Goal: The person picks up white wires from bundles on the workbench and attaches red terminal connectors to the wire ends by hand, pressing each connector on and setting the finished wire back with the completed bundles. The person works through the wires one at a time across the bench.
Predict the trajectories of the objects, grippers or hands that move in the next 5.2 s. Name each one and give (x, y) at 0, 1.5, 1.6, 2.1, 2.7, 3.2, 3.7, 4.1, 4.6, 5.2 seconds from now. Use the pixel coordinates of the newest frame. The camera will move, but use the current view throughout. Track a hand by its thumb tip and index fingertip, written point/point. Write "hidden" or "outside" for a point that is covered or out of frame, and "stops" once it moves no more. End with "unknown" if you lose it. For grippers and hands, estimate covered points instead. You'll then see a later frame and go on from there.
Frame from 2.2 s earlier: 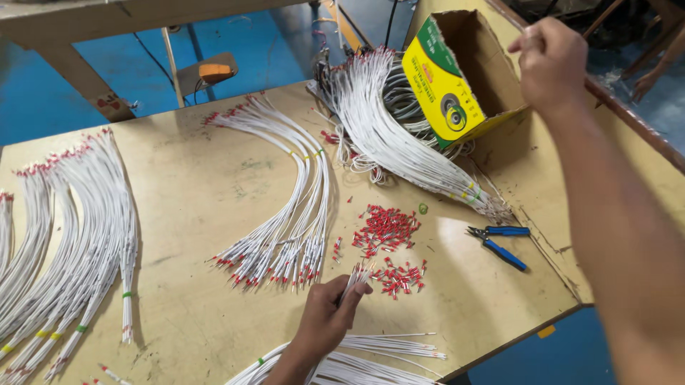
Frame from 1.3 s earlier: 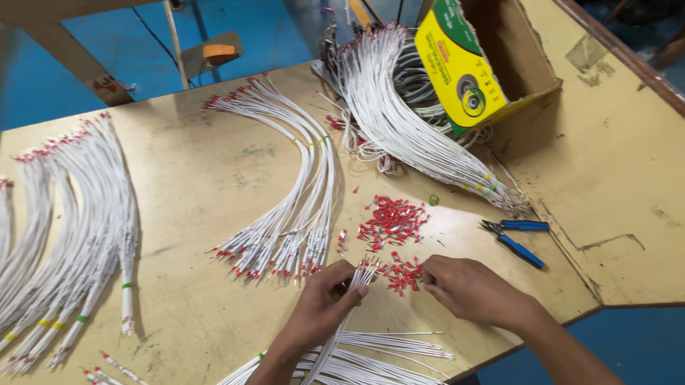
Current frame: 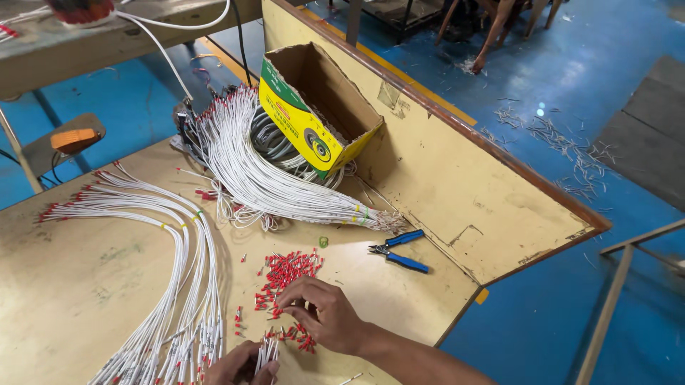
bunch of white wires: (265, 358) (280, 351) (281, 347) (279, 354) (267, 362) (265, 364) (263, 368) (263, 379) (261, 378) (261, 369)
red terminal connector: (277, 309) (301, 305) (302, 304) (299, 309) (294, 318) (289, 325) hidden hidden hidden hidden
left hand: (272, 363)/(271, 349) (289, 355)/(285, 344) (287, 352)/(284, 340) (292, 351)/(286, 347) (283, 352)/(277, 348) (281, 354)/(276, 345) (276, 363)/(267, 354) (278, 372)/(266, 367) (276, 371)/(267, 359) (276, 363)/(268, 350)
right hand: (290, 310)/(285, 304) (312, 299)/(310, 298) (312, 298)/(308, 295) (312, 300)/(307, 297) (307, 306)/(301, 305) (298, 322)/(296, 317) (343, 314)/(342, 302) (318, 328)/(324, 319) (300, 314)/(291, 307) (303, 313)/(297, 307)

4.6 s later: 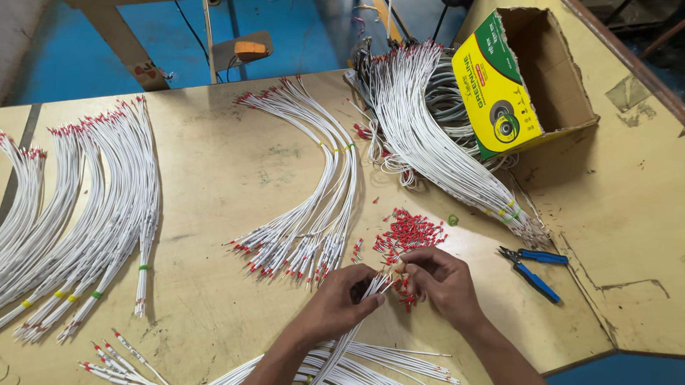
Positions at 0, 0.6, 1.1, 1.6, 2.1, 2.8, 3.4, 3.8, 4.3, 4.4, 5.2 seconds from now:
right hand: (410, 268)/(403, 258) (412, 269)/(408, 261) (409, 272)/(404, 266) (410, 274)/(407, 267) (455, 277)/(460, 269) (429, 277)/(432, 271) (418, 282)/(425, 276) (423, 258)/(427, 264) (422, 266)/(417, 263) (418, 266)/(412, 266) (408, 270)/(406, 266)

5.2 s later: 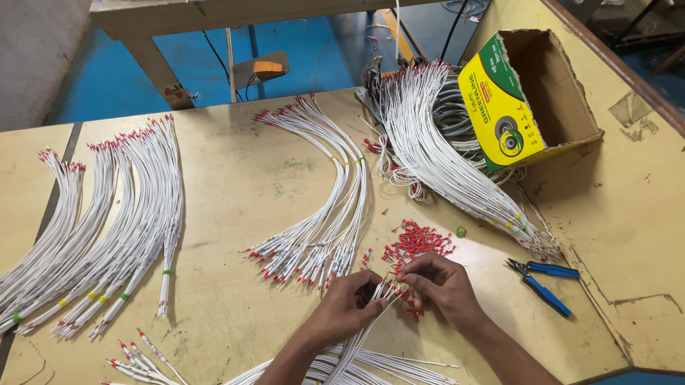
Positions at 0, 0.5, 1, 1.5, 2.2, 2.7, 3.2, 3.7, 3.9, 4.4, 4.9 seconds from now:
left hand: (385, 304)/(382, 292) (382, 303)/(380, 290) (382, 302)/(378, 292) (380, 303)/(376, 291) (385, 299)/(378, 288) (385, 299)/(381, 290) (384, 302)/(381, 292) (383, 299)/(380, 292) (380, 299)/(378, 289) (372, 298)/(374, 289) (372, 298)/(373, 286)
right hand: (409, 278)/(406, 274) (407, 280)/(405, 276) (408, 281)/(405, 275) (402, 285)/(400, 279) (430, 285)/(432, 279) (427, 285)/(432, 281) (410, 279)/(407, 272) (404, 283)/(402, 276) (395, 285)/(396, 281) (425, 272)/(434, 264) (422, 275)/(429, 270)

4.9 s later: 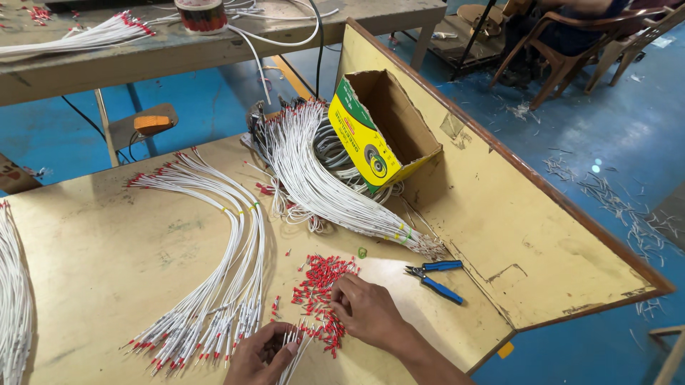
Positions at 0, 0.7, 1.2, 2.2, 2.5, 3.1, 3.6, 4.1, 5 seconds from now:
right hand: (333, 308)/(339, 302) (323, 306)/(318, 302) (322, 313)/(320, 308) (309, 324)/(307, 324) (327, 309)/(332, 296) (333, 306)/(337, 300) (321, 312)/(322, 306) (320, 318)/(318, 315) (316, 329)/(314, 319)

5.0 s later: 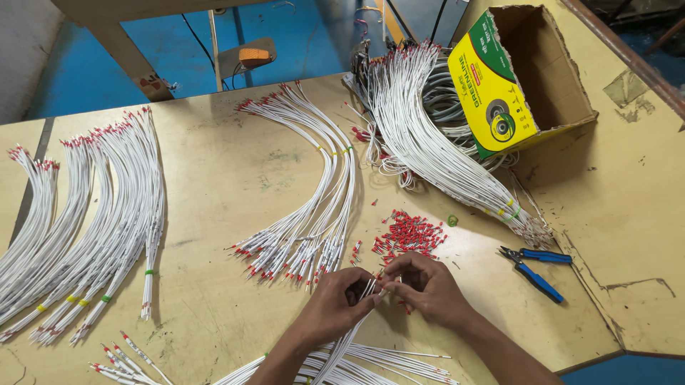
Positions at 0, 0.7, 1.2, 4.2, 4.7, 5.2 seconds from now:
left hand: (377, 299)/(372, 290) (371, 301)/(367, 289) (363, 301)/(362, 290) unknown
right hand: (391, 285)/(390, 275) (420, 278)/(425, 274) (426, 284)/(434, 281) (412, 270)/(413, 265) (404, 277)/(402, 272) (399, 283)/(397, 279)

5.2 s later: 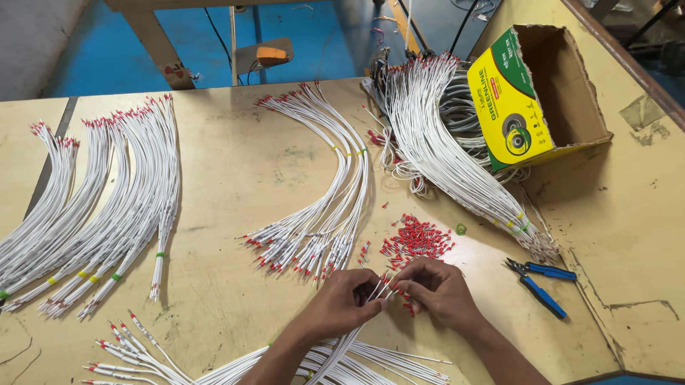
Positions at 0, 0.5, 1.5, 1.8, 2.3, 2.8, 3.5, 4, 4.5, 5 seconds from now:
red terminal connector: hidden hidden (400, 275) (405, 273) (414, 262) (411, 266) (397, 279) (400, 279) (401, 282) (393, 285)
right hand: (402, 285)/(401, 280) (418, 271)/(419, 268) (411, 275)/(406, 270) (411, 275)/(412, 269) (420, 265)/(419, 259) (420, 268)/(418, 261) (408, 280)/(406, 272) (410, 278)/(409, 270) (411, 280)/(409, 273) (402, 288)/(401, 282)

